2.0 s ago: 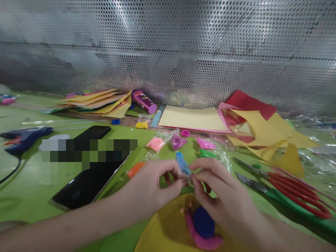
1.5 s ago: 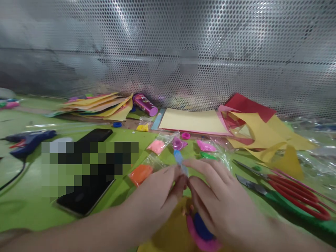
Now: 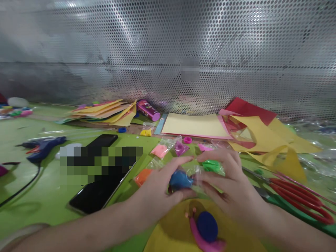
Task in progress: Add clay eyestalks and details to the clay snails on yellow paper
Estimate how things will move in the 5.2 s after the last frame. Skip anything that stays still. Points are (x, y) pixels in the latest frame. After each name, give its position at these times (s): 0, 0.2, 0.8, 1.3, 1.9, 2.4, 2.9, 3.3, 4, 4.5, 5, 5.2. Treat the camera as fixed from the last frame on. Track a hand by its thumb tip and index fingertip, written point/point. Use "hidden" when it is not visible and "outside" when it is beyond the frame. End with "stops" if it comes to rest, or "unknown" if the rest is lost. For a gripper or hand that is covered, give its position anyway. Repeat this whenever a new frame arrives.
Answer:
clear bag of light blue clay: (182, 179) (175, 167) (174, 163) stops
left hand: (192, 188)/(193, 161) (185, 174)/(183, 151) (194, 180)/(191, 190) (195, 181)/(192, 184) (196, 180)/(190, 190) (194, 177)/(195, 182) (194, 179)/(192, 182) (196, 179)/(192, 181) (195, 177)/(196, 174) (195, 177)/(197, 182) (195, 178)/(196, 178) (193, 180)/(194, 179)
right hand: (202, 173)/(197, 179) (214, 157)/(208, 155) (199, 181)/(190, 180) (202, 177)/(193, 177) (199, 179)/(193, 180) (201, 176)/(193, 177) (202, 177)/(195, 180) (205, 177)/(198, 180) (204, 181)/(197, 184) (203, 178)/(193, 176) (202, 176)/(194, 171) (199, 175)/(195, 172)

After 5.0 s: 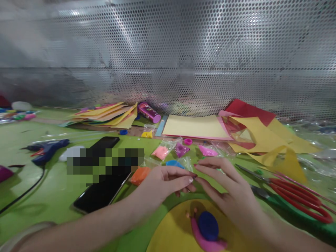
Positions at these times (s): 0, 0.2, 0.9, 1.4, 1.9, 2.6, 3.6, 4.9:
left hand: (195, 179)/(196, 179) (194, 180)/(194, 179) (197, 183)/(197, 185) (198, 185)/(198, 189) (193, 176)/(194, 180) (191, 180)/(192, 183) stops
right hand: (201, 176)/(195, 172) (199, 176)/(195, 173) (203, 183)/(194, 181) (202, 189)/(195, 187) (209, 177)/(205, 179) outside outside unknown

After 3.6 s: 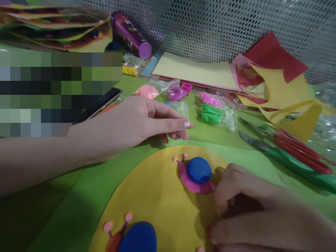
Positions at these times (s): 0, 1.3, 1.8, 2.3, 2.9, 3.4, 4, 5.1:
left hand: (191, 125)/(189, 129) (192, 122)/(190, 128) (188, 124)/(193, 125) (190, 124)/(192, 120) (195, 132)/(197, 129) (224, 176)/(224, 147) (222, 176)/(221, 147) (223, 185)/(225, 155)

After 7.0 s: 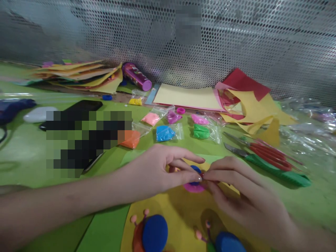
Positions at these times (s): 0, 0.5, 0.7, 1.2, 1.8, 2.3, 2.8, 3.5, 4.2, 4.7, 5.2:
left hand: (203, 177)/(206, 164) (201, 172)/(204, 166) (191, 147)/(193, 148) (190, 148)/(191, 151) (188, 151)/(191, 151) (188, 149)/(191, 150) (187, 150)/(189, 150) (186, 149)/(189, 150) (186, 149)/(189, 151) (186, 150)/(189, 152) (188, 152)/(190, 153)
right hand: (212, 178)/(204, 180) (211, 181)/(207, 184) (212, 186)/(201, 191) (207, 214)/(199, 217) (204, 231)/(198, 235) (204, 234)/(196, 238) (214, 234)/(197, 232) (217, 243)/(199, 238) outside/(209, 242) (211, 243)/(197, 240) (199, 230)/(200, 229)

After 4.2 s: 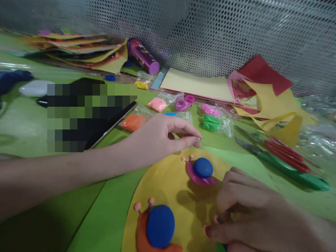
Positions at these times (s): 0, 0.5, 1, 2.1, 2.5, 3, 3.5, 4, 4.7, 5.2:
tiny blue clay dot: hidden (209, 230) (209, 231) (210, 230) (214, 235) stops
left hand: (199, 139)/(202, 142) (199, 140)/(202, 143) (201, 142)/(203, 144) (200, 147)/(201, 148) (216, 163)/(216, 151) (226, 173)/(224, 160) (221, 169)/(219, 174) (224, 175)/(222, 177) (222, 173)/(215, 176) (220, 171)/(216, 175)
right hand: outside/(220, 240) (225, 242)/(209, 237) (210, 227)/(211, 226) (227, 227)/(219, 239) (228, 166)/(221, 161) (234, 176)/(225, 174) (236, 174)/(228, 171) (233, 176)/(224, 173) (232, 175)/(223, 169) (232, 174)/(227, 173)

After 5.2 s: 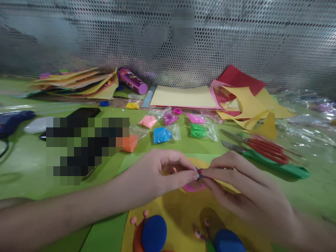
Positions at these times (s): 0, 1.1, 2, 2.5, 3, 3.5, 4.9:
small pinch of blue clay: (200, 175) (198, 176) (182, 144) hidden hidden hidden hidden
left hand: (199, 175)/(198, 178) (198, 176)/(200, 180) (184, 143)/(182, 149) (176, 134)/(178, 141) (176, 134)/(177, 140) (174, 134)/(175, 141) (176, 137)/(176, 144)
right hand: (210, 176)/(203, 176) (208, 177)/(208, 178) (211, 171)/(202, 173) (188, 150)/(180, 154) (183, 163)/(173, 164) (182, 163)/(169, 164) (189, 159)/(182, 167)

